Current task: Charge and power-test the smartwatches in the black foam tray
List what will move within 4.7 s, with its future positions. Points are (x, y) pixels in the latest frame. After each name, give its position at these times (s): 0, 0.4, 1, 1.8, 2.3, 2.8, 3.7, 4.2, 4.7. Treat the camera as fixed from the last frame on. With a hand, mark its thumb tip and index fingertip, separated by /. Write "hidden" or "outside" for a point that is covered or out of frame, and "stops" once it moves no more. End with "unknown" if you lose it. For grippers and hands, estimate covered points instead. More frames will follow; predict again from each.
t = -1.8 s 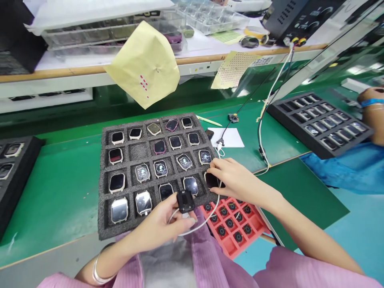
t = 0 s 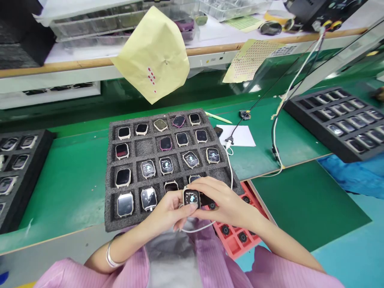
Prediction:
black charging dock with white cord: hidden hidden (192, 197) (176, 191) hidden hidden hidden hidden hidden
silver smartwatch: (191, 198) (191, 199) (217, 186) (219, 181) stops
silver smartwatch: (194, 178) (194, 178) (194, 178) (197, 186) (175, 192) (174, 192) (172, 197) (170, 195) (171, 198)
left hand: (199, 203)/(193, 210) (200, 203)/(195, 210) (205, 214)/(204, 206) (186, 210)/(184, 196) (182, 201)/(183, 195) (184, 201)/(184, 194) (180, 202)/(184, 199) (179, 199)/(177, 204) (179, 204)/(178, 202)
right hand: (191, 210)/(187, 190) (191, 212)/(187, 190) (216, 194)/(211, 176) (198, 193)/(196, 183) (177, 198)/(171, 184) (177, 199)/(170, 185) (175, 205)/(170, 188) (189, 268)/(147, 274) (166, 218)/(153, 188)

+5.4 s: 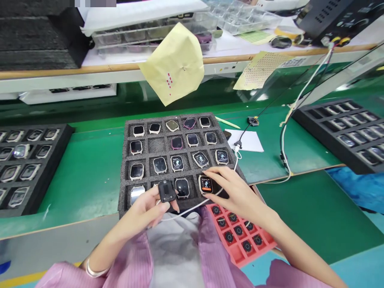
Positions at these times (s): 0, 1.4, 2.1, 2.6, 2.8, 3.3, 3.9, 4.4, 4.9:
black charging dock with white cord: (167, 191) hidden hidden hidden hidden hidden hidden (162, 212) (138, 194)
silver smartwatch: (182, 188) (166, 191) (166, 193) (167, 194) (167, 195) (166, 194) (171, 193) (179, 185) (170, 181)
silver smartwatch: (158, 187) (158, 187) (158, 187) (158, 187) (158, 187) (158, 187) (158, 187) (158, 187) (161, 179)
left hand: (171, 201)/(178, 192) (168, 191)/(169, 194) (169, 195)/(173, 194) (171, 197)/(174, 196) (170, 197)/(174, 196) (171, 196)/(173, 197) (177, 211)/(177, 194) (165, 231)/(173, 217) (142, 205)/(148, 199)
right hand: (208, 190)/(203, 174) (163, 196)/(161, 181) (163, 202)/(162, 183) (164, 203)/(163, 184) (163, 204)/(163, 185) (163, 203)/(164, 185) (172, 201)/(171, 183) (169, 193)/(166, 184) (160, 188)/(157, 176)

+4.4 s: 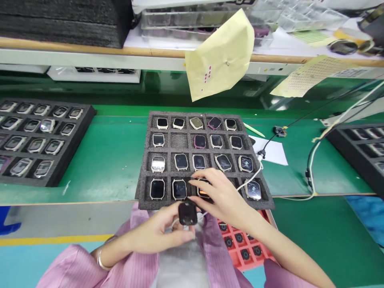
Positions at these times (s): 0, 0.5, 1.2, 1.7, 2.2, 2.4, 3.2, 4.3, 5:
black charging dock with white cord: (188, 213) (164, 189) hidden hidden hidden hidden (177, 234) hidden hidden
silver smartwatch: (179, 190) (183, 179) (168, 195) (166, 200) (167, 202) (167, 202) (179, 188) (184, 192) (184, 192)
silver smartwatch: (157, 189) (157, 189) (157, 189) (157, 189) (157, 189) (157, 189) (157, 189) (169, 188) (169, 189)
left hand: (193, 234)/(197, 219) (168, 202)/(171, 196) (177, 205)/(178, 198) (173, 206)/(175, 203) (174, 207)/(175, 206) (173, 207)/(174, 206) (168, 275)/(180, 249) (172, 205)/(175, 185) (172, 193)/(170, 195)
right hand: (192, 194)/(189, 184) (185, 188)/(183, 175) (174, 201)/(165, 185) (171, 208)/(162, 190) (170, 212)/(162, 191) (169, 213)/(162, 191) (173, 195)/(167, 180) (166, 200)/(163, 183) (163, 203)/(161, 181)

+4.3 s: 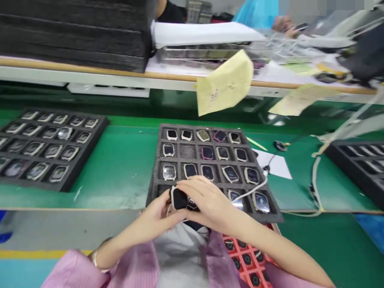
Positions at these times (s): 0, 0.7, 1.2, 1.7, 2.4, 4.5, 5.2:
silver smartwatch: (179, 198) (178, 198) (179, 203) (178, 204) (180, 208) hidden hidden
black square charging cradle: (253, 155) (253, 155) (253, 155) (253, 155) (253, 155) (253, 155) (274, 163)
white power supply cable: (314, 184) (314, 184) (314, 184) (314, 184) (314, 184) (314, 184) (377, 203)
left hand: (185, 213)/(185, 194) (184, 202)/(182, 204) (183, 207)/(183, 203) (183, 208)/(181, 208) (185, 218)/(183, 211) (274, 191)/(275, 191) (296, 167)/(281, 163)
right hand: (178, 208)/(176, 191) (176, 211)/(174, 189) (176, 218)/(175, 192) (176, 219)/(175, 194) (180, 222)/(177, 199) unknown

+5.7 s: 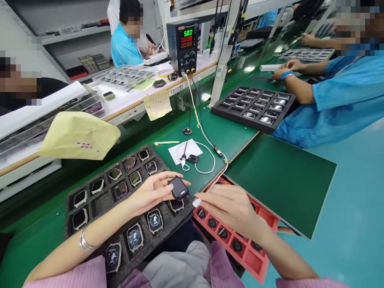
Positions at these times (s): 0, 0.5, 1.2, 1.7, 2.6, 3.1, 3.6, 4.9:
silver smartwatch: (113, 257) (113, 257) (113, 257) (113, 257) (113, 257) (113, 257) (113, 257) (96, 212)
silver smartwatch: hidden hidden hidden hidden (86, 270) (86, 270) (86, 270) (73, 234)
black square charging cradle: (178, 189) (170, 200) (174, 203) (176, 189) (141, 185) (112, 190) (120, 179) (120, 179)
white power supply cable: (215, 149) (193, 152) (202, 149) (201, 154) (199, 138) (192, 138) stops
left hand: (174, 186)/(182, 175) (166, 195)/(175, 186) (166, 195)/(177, 194) (173, 206)/(168, 188) (128, 195)/(130, 182) (96, 202)/(100, 193) (62, 239)/(51, 227) (62, 225)/(76, 219)
right hand: (201, 199)/(194, 198) (174, 208)/(180, 204) (173, 203)/(174, 202) (171, 196)/(169, 184) (191, 159)/(191, 159) (155, 186)/(149, 180) (121, 261)/(105, 245) (86, 221)/(91, 209)

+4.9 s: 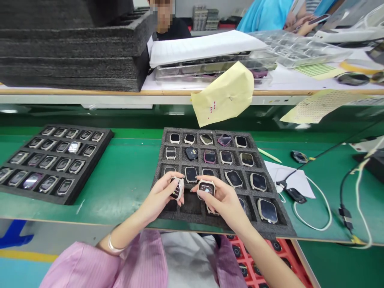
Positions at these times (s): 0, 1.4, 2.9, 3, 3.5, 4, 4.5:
silver smartwatch: (206, 190) (201, 193) (204, 199) (205, 198) (206, 198) (203, 194) (206, 197)
silver smartwatch: (177, 189) (178, 196) (174, 199) (173, 198) (173, 198) (178, 196) (177, 198)
left hand: (181, 179)/(183, 178) (185, 199)/(187, 181) (182, 201)/(184, 186) (182, 200)/(184, 187) (181, 200)/(182, 186) (187, 204)/(184, 179) (178, 199)/(184, 182)
right hand: (198, 191)/(196, 179) (204, 195)/(199, 179) (206, 203)/(200, 186) (206, 202)/(201, 186) (208, 202)/(201, 185) (209, 195)/(200, 176) (208, 196)/(201, 177)

